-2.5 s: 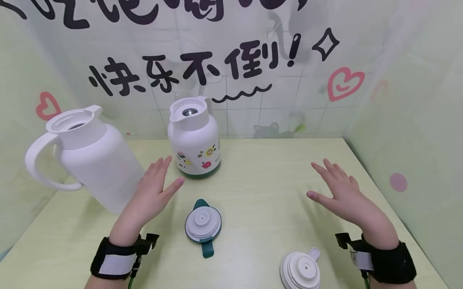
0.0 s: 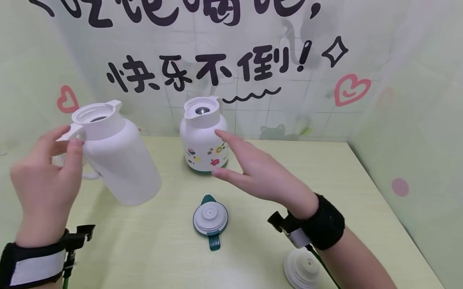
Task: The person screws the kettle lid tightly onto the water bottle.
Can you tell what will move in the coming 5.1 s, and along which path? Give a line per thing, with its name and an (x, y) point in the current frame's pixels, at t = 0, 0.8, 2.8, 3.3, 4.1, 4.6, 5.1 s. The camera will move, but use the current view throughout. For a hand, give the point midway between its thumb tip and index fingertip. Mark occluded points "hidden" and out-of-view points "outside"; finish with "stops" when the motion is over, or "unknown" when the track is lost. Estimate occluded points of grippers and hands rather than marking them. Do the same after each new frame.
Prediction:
tall plain white kettle: (120, 157) (120, 157) (118, 161) (122, 163) (138, 162) (160, 159) (195, 154)
left hand: (67, 134) (48, 136) unknown
right hand: (208, 151) (165, 149) (138, 168) (142, 170) (159, 170) (181, 168) (211, 165)

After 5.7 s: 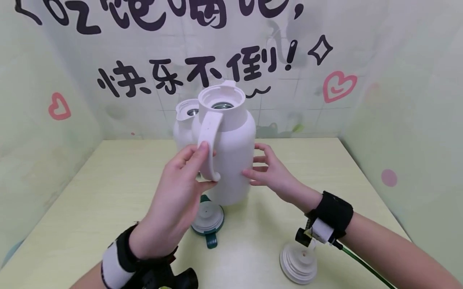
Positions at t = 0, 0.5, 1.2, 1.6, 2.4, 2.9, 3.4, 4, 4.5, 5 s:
tall plain white kettle: (229, 148) (250, 152) (256, 159) stops
left hand: (205, 148) (233, 151) (242, 157) (245, 157) (252, 161) (257, 165) (257, 168) (255, 169) (256, 175) (256, 178)
right hand: (240, 158) (259, 162) (265, 168) (265, 169) (267, 168) (267, 167) (267, 167) (267, 168) (268, 168) (274, 181)

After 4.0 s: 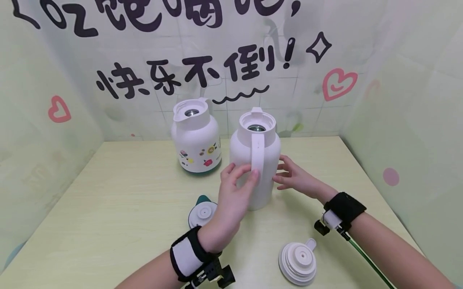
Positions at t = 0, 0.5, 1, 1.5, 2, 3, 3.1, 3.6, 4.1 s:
white kettle lid: (298, 262) (298, 262) (298, 262) (298, 262) (298, 262) (292, 263) (292, 263) (293, 260) (292, 253)
left hand: (251, 169) (252, 175) (252, 178) stops
right hand: (266, 167) (267, 168) (272, 181) (276, 208) (271, 239) (279, 264) (280, 265) (282, 259) (285, 253)

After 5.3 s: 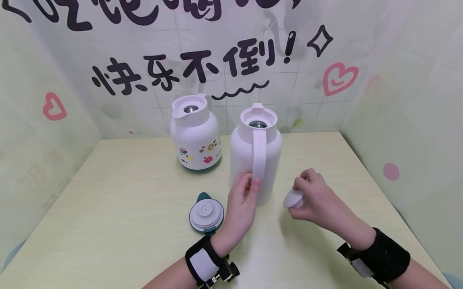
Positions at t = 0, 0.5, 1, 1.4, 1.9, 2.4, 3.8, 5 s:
white kettle lid: (294, 198) (298, 182) (302, 171) (302, 168) (301, 166) (300, 163) (307, 124) (285, 90)
right hand: (289, 201) (292, 184) (296, 174) (292, 168) (291, 165) (290, 162) (297, 122) (272, 88)

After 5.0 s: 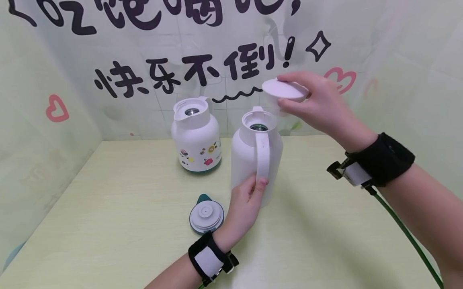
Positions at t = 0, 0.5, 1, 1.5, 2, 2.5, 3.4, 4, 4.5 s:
white kettle lid: (284, 92) (264, 100) (260, 111) (260, 112) (259, 113) (258, 114) (260, 112) (260, 112) hidden
right hand: (272, 91) (252, 98) (248, 110) (249, 112) (249, 113) (250, 115) (250, 115) (254, 113) unknown

